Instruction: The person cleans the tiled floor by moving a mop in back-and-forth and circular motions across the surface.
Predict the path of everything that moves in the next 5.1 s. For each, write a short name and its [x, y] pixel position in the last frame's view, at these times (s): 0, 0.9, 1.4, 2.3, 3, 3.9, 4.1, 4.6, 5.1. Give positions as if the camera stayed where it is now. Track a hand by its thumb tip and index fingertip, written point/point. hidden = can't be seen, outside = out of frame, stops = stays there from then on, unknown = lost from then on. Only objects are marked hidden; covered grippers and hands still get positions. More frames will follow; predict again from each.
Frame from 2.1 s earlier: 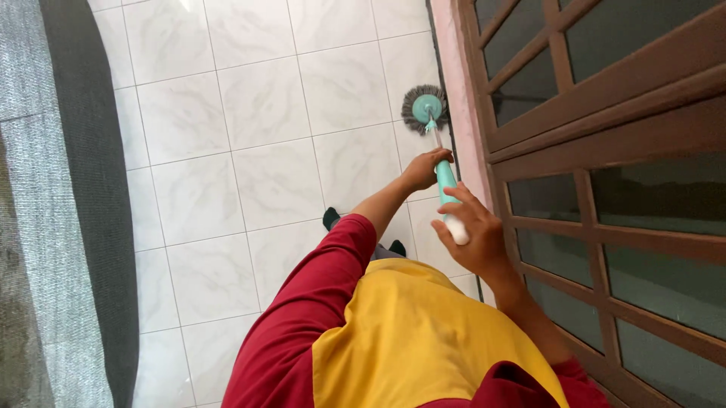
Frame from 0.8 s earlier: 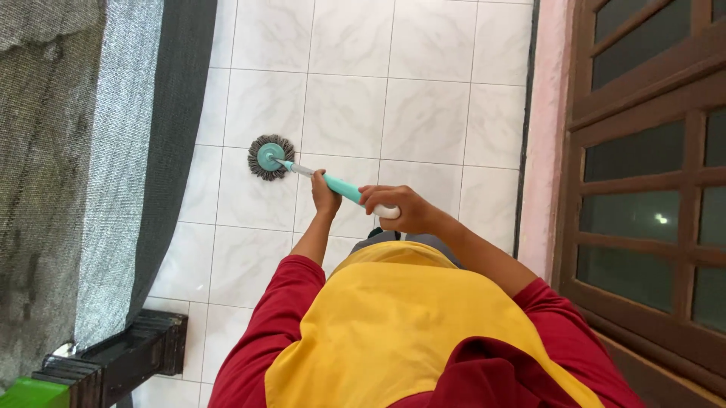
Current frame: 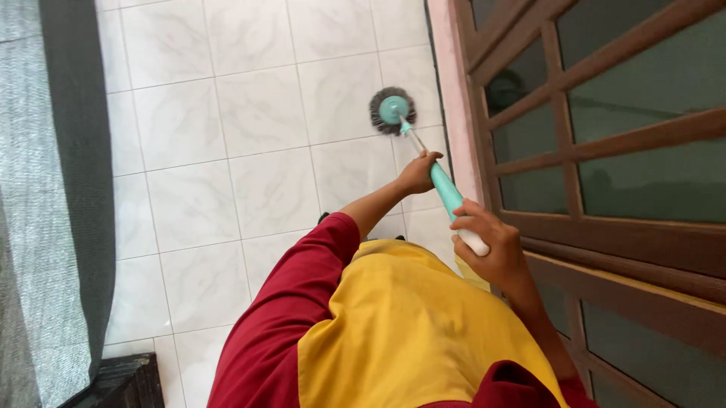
teal spin mop with round gray head: [421, 148] [452, 78] [462, 76] [454, 84] [480, 201] [297, 229] [310, 236] [452, 289] [468, 272]
left hand: [440, 180]/[441, 156] [458, 168]/[460, 125] [454, 145]/[476, 104] [443, 136]/[458, 124] [477, 236]/[485, 232] [327, 232]/[326, 220] [340, 237]/[337, 220] [461, 303]/[466, 286] [466, 289]/[477, 271]
right hand: [456, 237]/[457, 224] [470, 150]/[472, 139] [507, 179]/[508, 167] [469, 169]/[470, 157] [524, 322]/[534, 316] [377, 296]/[360, 288] [390, 306]/[374, 300] outside [516, 403]/[522, 401]

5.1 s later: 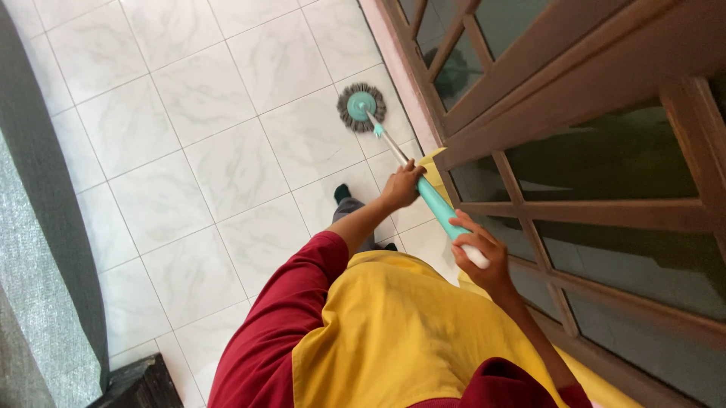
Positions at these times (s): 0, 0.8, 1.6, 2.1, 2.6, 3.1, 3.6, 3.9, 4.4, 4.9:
teal spin mop with round gray head: [400, 156] outside [409, 116] [357, 139] [251, 169] [196, 174] [182, 176] [139, 144] [134, 112] [121, 103]
left hand: [419, 190]/[424, 169] [359, 88]/[350, 40] [436, 149]/[433, 143] [389, 160]/[389, 155] [295, 189]/[280, 161] [256, 192]/[233, 161] [252, 186]/[232, 156] [226, 170]/[194, 140] [212, 109]/[200, 101] [185, 93]/[180, 90]
right hand: [454, 247]/[458, 242] [361, 68]/[362, 57] [473, 181]/[474, 170] [432, 195]/[431, 187] [321, 193]/[312, 189] [269, 197]/[258, 192] [241, 203]/[233, 199] [207, 167]/[197, 160] [209, 103]/[198, 97] [172, 74]/[160, 67]

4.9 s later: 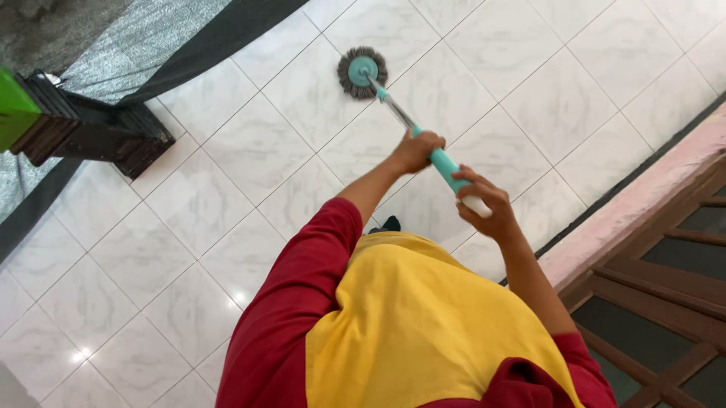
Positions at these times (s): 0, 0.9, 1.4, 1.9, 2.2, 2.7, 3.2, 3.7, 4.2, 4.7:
teal spin mop with round gray head: [410, 125] [344, 129] [276, 75] [170, 101] [146, 97] [167, 93] [182, 98] [261, 100] [349, 114] [309, 66]
left hand: [437, 155]/[439, 150] [389, 156]/[389, 152] [319, 97]/[320, 92] [233, 121]/[230, 113] [202, 114]/[199, 107] [237, 113]/[228, 101] [235, 115]/[232, 102] [315, 116]/[314, 108] [392, 135]/[395, 128] [343, 95]/[346, 91]
right hand: [457, 202]/[461, 195] [419, 200]/[418, 192] [329, 125]/[323, 115] [229, 129]/[210, 121] [208, 128]/[193, 123] [229, 109]/[212, 107] [243, 132]/[229, 130] [337, 133]/[322, 132] [416, 178]/[416, 168] [361, 131]/[358, 123]

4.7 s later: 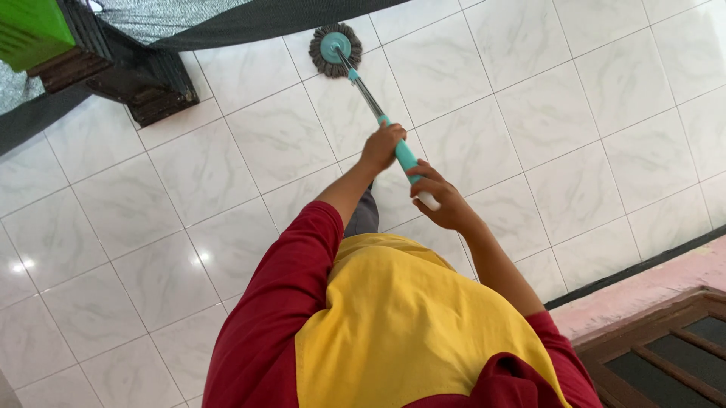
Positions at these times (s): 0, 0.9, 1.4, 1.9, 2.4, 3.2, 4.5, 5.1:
teal spin mop with round gray head: [379, 113] [424, 84] [396, 45] [450, 146] [421, 159] [214, 146] [174, 120] [282, 155]
left hand: [397, 142]/[401, 141] [443, 132]/[455, 129] [394, 86]/[407, 68] [471, 199]/[477, 187] [440, 193]/[444, 192] [262, 169]/[259, 163] [249, 158]/[231, 125] [348, 185]/[342, 176]
right hand: [414, 202]/[415, 196] [467, 176]/[473, 172] [401, 130]/[404, 120] [490, 257]/[499, 252] [438, 266]/[452, 257] [256, 230]/[242, 222] [232, 184]/[222, 174] [340, 228]/[336, 214]

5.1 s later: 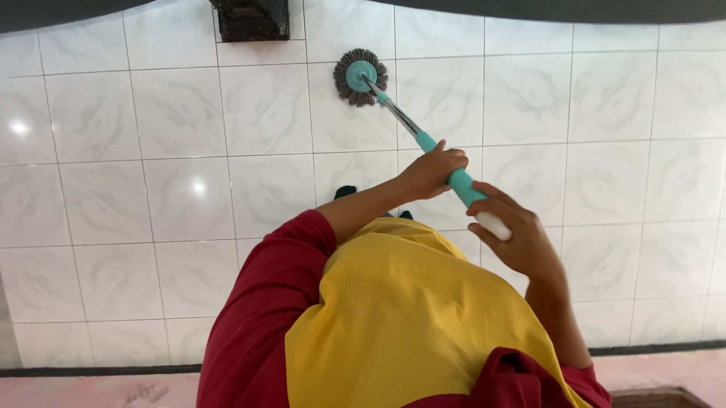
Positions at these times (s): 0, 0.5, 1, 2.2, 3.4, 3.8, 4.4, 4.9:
teal spin mop with round gray head: [419, 134] [407, 108] [391, 54] [414, 69] [306, 100] [292, 82] [394, 46] [360, 17]
left hand: [455, 184]/[456, 174] [432, 148]/[433, 143] [411, 100]/[414, 90] [440, 103]/[441, 98] [347, 123]/[346, 115] [345, 106]/[342, 92] [439, 86]/[448, 78] [396, 80]/[397, 42]
right hand: [468, 226]/[470, 212] [444, 195]/[443, 183] [430, 138]/[426, 125] [486, 139]/[485, 130] [383, 149]/[381, 141] [370, 127]/[367, 121] [451, 117]/[454, 106] [395, 90]/[396, 77]

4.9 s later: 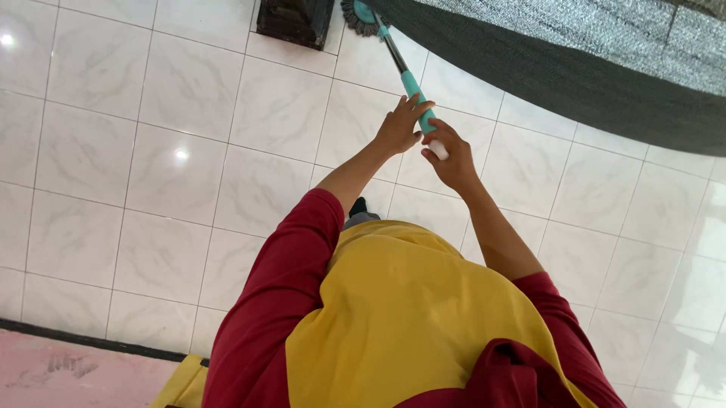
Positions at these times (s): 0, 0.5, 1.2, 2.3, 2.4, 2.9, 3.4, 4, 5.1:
teal spin mop with round gray head: [406, 75] [413, 126] [457, 167] [520, 142] [520, 132] [544, 182] [595, 317] [588, 347] [459, 215]
left hand: [420, 135]/[432, 103] [424, 158]/[434, 146] [464, 203]/[478, 175] [499, 174]/[514, 162] [493, 164]/[509, 152] [515, 214]/[525, 211] [553, 335]/[575, 334] [535, 343]/[542, 347] [440, 229]/[455, 224]
right hand: [421, 153]/[426, 142] [442, 213]/[448, 207] [501, 260]/[501, 253] [534, 232]/[537, 225] [532, 221]/[535, 213] [558, 283]/[559, 274] [572, 399]/[582, 399] [547, 401]/[559, 405] [448, 303]/[453, 299]

